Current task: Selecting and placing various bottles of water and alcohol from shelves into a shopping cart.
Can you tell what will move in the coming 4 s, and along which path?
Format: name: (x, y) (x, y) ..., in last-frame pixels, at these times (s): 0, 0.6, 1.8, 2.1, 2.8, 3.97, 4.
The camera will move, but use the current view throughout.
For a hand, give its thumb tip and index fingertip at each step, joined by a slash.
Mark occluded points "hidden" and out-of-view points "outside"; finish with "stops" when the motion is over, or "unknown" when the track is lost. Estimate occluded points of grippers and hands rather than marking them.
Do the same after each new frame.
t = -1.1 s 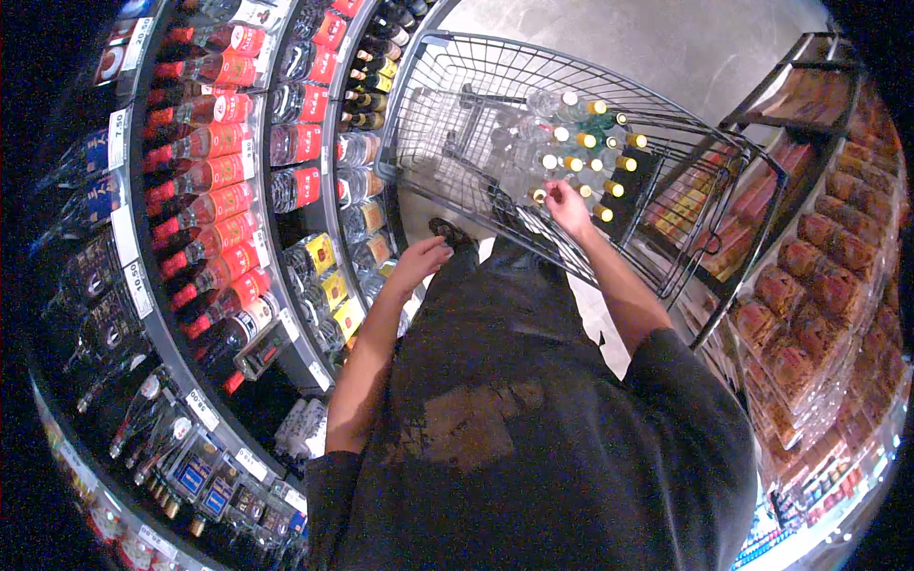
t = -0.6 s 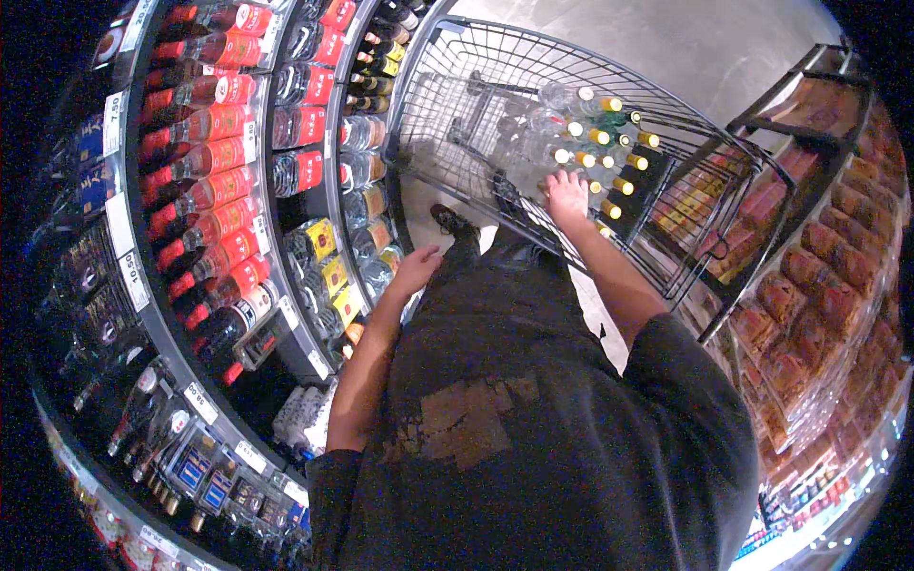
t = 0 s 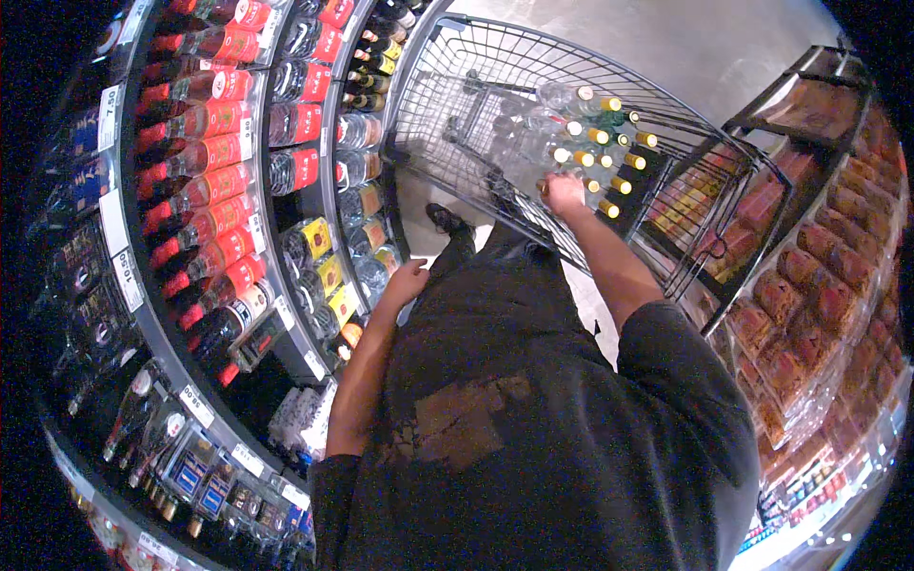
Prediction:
left hand: (426, 272)/(424, 260) (445, 281)/(448, 274) (432, 277)/(426, 278) (439, 273)/(438, 269) (437, 271)/(436, 267) (429, 279)/(428, 276) (430, 278)/(429, 275)
right hand: (544, 197)/(550, 182) (551, 195)/(552, 184) (589, 241)/(600, 233) (585, 243)/(588, 245) (605, 238)/(607, 235) (609, 177)/(608, 177) (611, 181)/(610, 181)

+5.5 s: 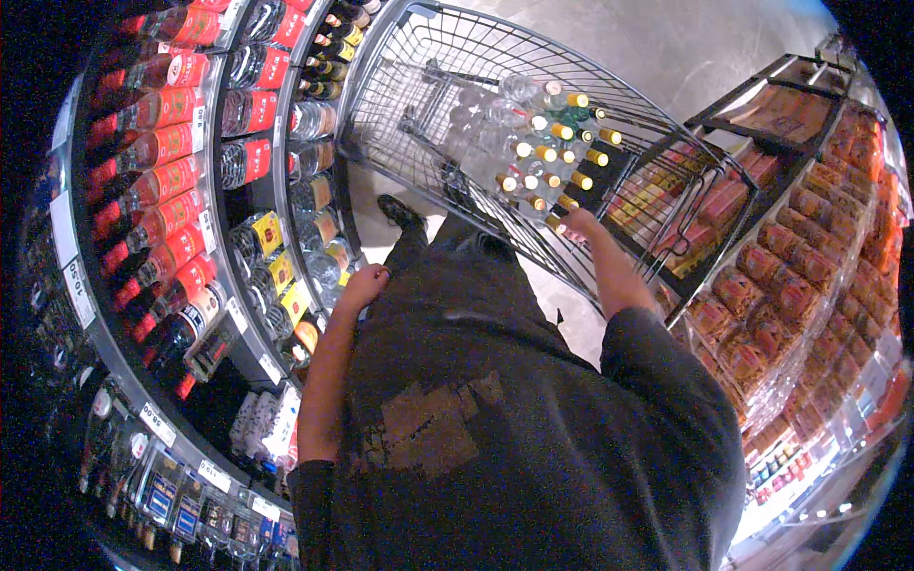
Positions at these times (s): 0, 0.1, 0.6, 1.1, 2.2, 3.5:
clear glass liquor bottle with copper cap: (524, 89) (524, 89) (524, 89) (524, 89) (528, 90) (393, 394)
left hand: (386, 275)/(385, 271) (387, 275)/(386, 272) (388, 274)/(388, 272) (388, 282)/(388, 278) (395, 301)/(395, 298) (429, 418)/(422, 313)
right hand: (557, 224)/(565, 231) (564, 221)/(570, 229) (559, 199)/(557, 196) (551, 185)/(555, 184) (538, 89)/(546, 78) (344, 455)/(332, 376)

